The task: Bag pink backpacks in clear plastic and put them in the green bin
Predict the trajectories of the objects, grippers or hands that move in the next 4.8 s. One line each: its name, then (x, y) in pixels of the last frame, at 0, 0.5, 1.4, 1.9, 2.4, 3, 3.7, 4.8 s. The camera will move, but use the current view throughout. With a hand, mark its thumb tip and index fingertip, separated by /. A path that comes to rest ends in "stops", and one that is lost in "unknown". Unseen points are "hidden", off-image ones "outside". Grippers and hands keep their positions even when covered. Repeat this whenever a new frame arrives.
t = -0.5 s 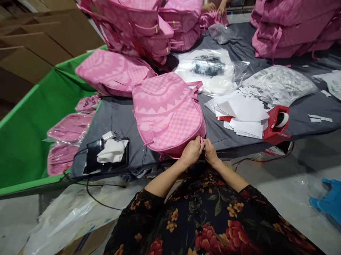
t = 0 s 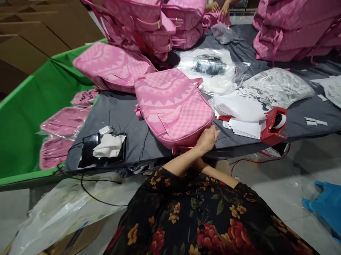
pink patterned backpack: (174, 108) (175, 112) (170, 114) (178, 101) (162, 119) (160, 116) (161, 113) (157, 118)
red and black hang tag: (224, 118) (224, 118) (224, 118) (224, 118) (224, 118) (224, 118) (224, 118) (210, 132)
left hand: (219, 132)/(218, 135) (199, 154)/(199, 154) (197, 157)/(195, 160) unknown

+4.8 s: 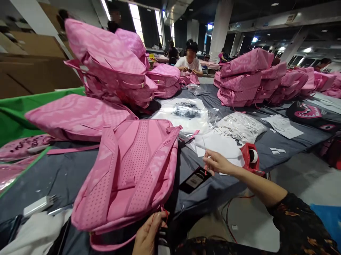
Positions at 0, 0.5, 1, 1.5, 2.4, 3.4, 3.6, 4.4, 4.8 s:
pink patterned backpack: (131, 174) (131, 173) (132, 172) (136, 168) (135, 169) (133, 162) (133, 164) (135, 162) (134, 159)
red and black hang tag: (194, 180) (188, 93) (185, 93) stops
white tissue paper sheet: hidden hidden hidden (220, 164) (223, 166) (219, 222) (204, 207) (174, 223) (178, 219)
right hand: (201, 158)/(205, 159) (199, 99)/(199, 103) (199, 147)/(201, 149) (221, 164)/(223, 164) (222, 163)/(223, 163) (214, 208)/(215, 215) (199, 194)/(196, 199) (165, 206)/(172, 203) (167, 196)/(173, 200)

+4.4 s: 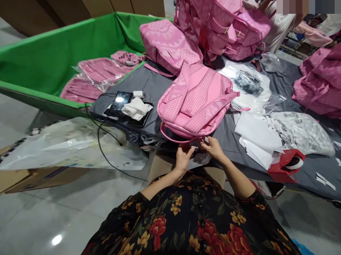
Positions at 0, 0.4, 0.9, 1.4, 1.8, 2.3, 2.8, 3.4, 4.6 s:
left hand: (195, 146)/(190, 144) (196, 143)/(195, 142) (197, 140)/(196, 142) (196, 141)/(195, 144) (199, 143)/(198, 142) (199, 142)/(196, 142) (199, 144)/(196, 142) (202, 142)/(201, 140) (204, 145)/(198, 142)
right hand: (200, 142)/(203, 145) (206, 137)/(205, 143) (202, 141)/(200, 144) (198, 144)/(195, 142) (199, 147)/(196, 141) (200, 141)/(200, 141) (198, 144)/(198, 144) (200, 140)/(202, 145) (294, 181)/(287, 187)

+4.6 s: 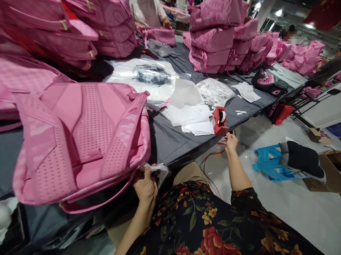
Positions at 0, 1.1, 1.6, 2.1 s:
pink patterned backpack: (85, 138) (86, 133) (87, 132) (92, 133)
right hand: (228, 127)/(227, 133) (146, 161)/(147, 162) (148, 163)/(146, 161) (137, 167)/(155, 166)

